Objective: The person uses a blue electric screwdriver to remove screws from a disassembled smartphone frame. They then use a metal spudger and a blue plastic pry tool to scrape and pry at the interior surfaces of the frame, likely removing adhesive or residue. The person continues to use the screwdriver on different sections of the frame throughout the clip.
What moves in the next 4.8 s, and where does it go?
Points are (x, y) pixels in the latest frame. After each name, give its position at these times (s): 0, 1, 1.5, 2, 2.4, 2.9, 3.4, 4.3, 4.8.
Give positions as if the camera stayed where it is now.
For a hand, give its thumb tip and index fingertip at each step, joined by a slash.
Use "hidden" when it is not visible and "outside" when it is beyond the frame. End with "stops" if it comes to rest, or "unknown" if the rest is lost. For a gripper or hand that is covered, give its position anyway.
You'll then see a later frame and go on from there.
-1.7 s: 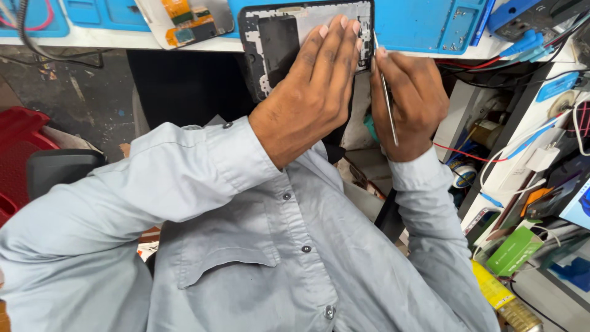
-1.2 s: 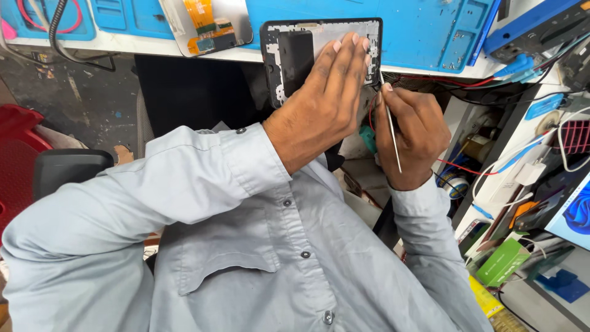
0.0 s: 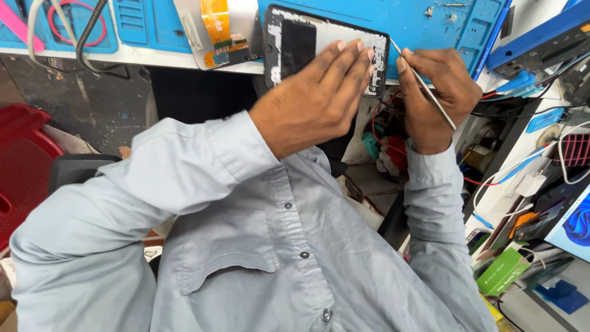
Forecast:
disassembled smartphone frame: (326, 53) (323, 43) (322, 40) (330, 37) (327, 36) (329, 34) (329, 30) (328, 19) (339, 3)
metal tweezers: (424, 86) (392, 29) (363, 7) (406, 26) (361, 6) (410, 32) (393, 20) outside outside
left hand: (344, 95)/(366, 58) (341, 90)/(365, 59) (346, 87)/(364, 64) (348, 81)/(368, 53) (346, 82)/(356, 63) (345, 77)/(367, 48) (349, 78)/(369, 55) (350, 69)/(349, 58) (360, 46)/(376, 26)
right hand: (400, 60)/(408, 55) (348, 17)/(352, 10) outside (362, 12)/(362, 7) outside (365, 18)/(366, 5) (352, 7)/outside outside outside

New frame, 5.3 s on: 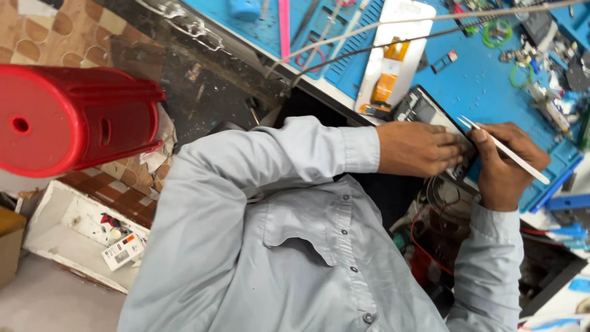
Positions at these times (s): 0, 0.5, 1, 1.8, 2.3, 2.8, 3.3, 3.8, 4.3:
disassembled smartphone frame: (435, 131) (422, 137) (421, 139) (429, 118) (452, 113) (454, 132) (421, 127) (425, 112) (429, 96)
metal tweezers: (504, 149) (492, 173) (487, 174) (410, 54) outside (460, 54) (525, 177) hidden hidden
left hand: (438, 163)/(461, 152) (420, 170)/(450, 161) (420, 169)/(450, 161) (443, 164)/(447, 167) (465, 159)/(466, 159) (451, 166)/(453, 159) (412, 150)/(446, 145) (463, 96)/(502, 91) (424, 130)/(457, 126)
right hand: (475, 131)/(476, 130) (462, 151)/(470, 149) (461, 150)/(469, 150) unknown

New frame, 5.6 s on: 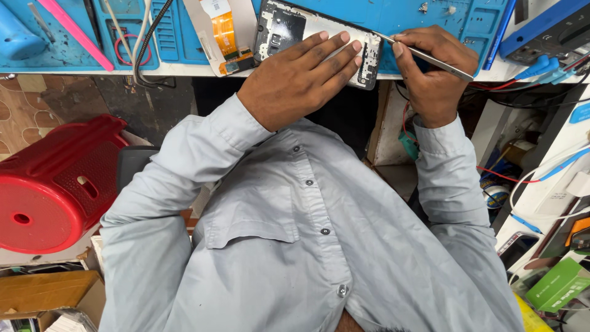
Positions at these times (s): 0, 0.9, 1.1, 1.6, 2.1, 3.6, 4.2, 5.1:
disassembled smartphone frame: (318, 44) (316, 41) (320, 46) (328, 64) (327, 69) hidden (308, 48) (327, 67)
metal tweezers: (424, 56) (384, 16) (429, 51) (417, 108) (413, 120) (388, 18) stops
left hand: (332, 82)/(356, 57) (334, 78)/(352, 51) (333, 83)/(355, 56) (346, 92)/(361, 63) (348, 95)/(360, 66) (342, 82)/(357, 71) (347, 87)/(355, 71) (337, 104)/(353, 82)
right hand: (398, 43)/(401, 38) (352, 14)/(348, 6) (408, 47)/(405, 40) (398, 87)/(400, 82) (398, 104)/(400, 100) outside unknown

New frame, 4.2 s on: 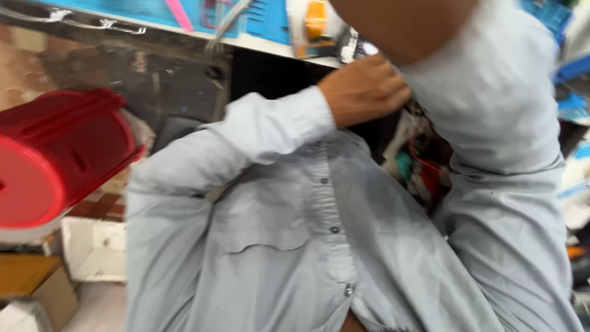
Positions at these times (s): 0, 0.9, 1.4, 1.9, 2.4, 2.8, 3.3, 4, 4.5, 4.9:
disassembled smartphone frame: (364, 53) (388, 72) (392, 72) (392, 69) (381, 69) stops
blue double-ended brush tool with metal ends: hidden (483, 66) (472, 97) (462, 77) (440, 64) (418, 43) (426, 43) (445, 47) (409, 61) (428, 66)
left hand: (394, 94)/(403, 81) (390, 106)/(409, 89) (396, 104)/(412, 89) (395, 103)/(412, 87) (387, 102)/(406, 85) (384, 104)/(397, 87) (389, 106)/(396, 90) (393, 109)/(398, 91) (390, 104)/(395, 93) (392, 104)/(397, 88)

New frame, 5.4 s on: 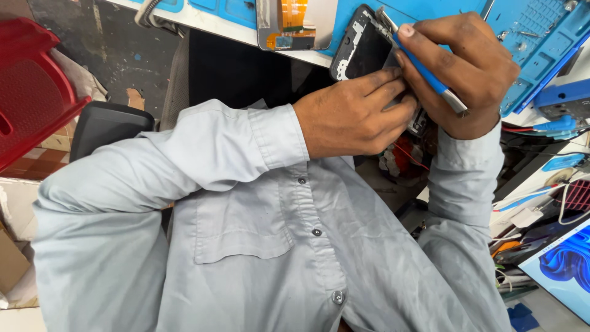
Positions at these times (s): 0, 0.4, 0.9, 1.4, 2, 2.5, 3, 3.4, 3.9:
disassembled smartphone frame: (383, 67) (386, 68) (386, 68) (390, 69) (388, 69) (395, 73) (398, 78) (399, 79) (398, 82)
blue double-ended brush tool with metal ends: (422, 65) (430, 65) (435, 72) (468, 86) (455, 81) (484, 104) (462, 98) (473, 126) (477, 111)
left hand: (392, 117)/(401, 100) (393, 116)/(403, 96) (392, 116)/(403, 97) (393, 116)/(414, 91) (396, 115)/(412, 96) (396, 116)/(422, 98) (396, 119)/(420, 103) stops
right hand: (420, 63)/(418, 47) (408, 47)/(405, 27) (412, 55)/(410, 30) (454, 77)/(459, 64) (440, 70)/(449, 53) (457, 82)/(464, 66) (451, 95)/(463, 77) (467, 120)/(476, 106) (463, 100)/(469, 89)

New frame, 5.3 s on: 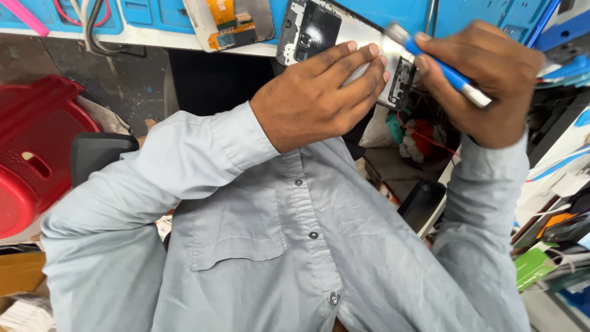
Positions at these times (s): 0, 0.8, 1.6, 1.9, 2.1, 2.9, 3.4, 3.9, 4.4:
blue double-ended brush tool with metal ends: (438, 65) (387, 27) (427, 38) (406, 37) (399, 25) (414, 17) (424, 35) (403, 35) (411, 32)
left hand: (356, 91)/(373, 68) (358, 92)/(371, 74) (358, 91)/(369, 72) (360, 92)/(367, 75) (359, 91)/(363, 77) (362, 94)/(372, 70) (360, 92)/(369, 64) (357, 95)/(367, 71) (363, 97)/(370, 69)
right hand: (412, 52)/(411, 37) (401, 34)/(396, 15) (397, 26)/(395, 8) (394, 32)/(392, 15) (393, 25)/(386, 8) (401, 23)/(401, 8) (406, 26)/(405, 15) (394, 28)/(392, 14) (408, 30)/(405, 15)

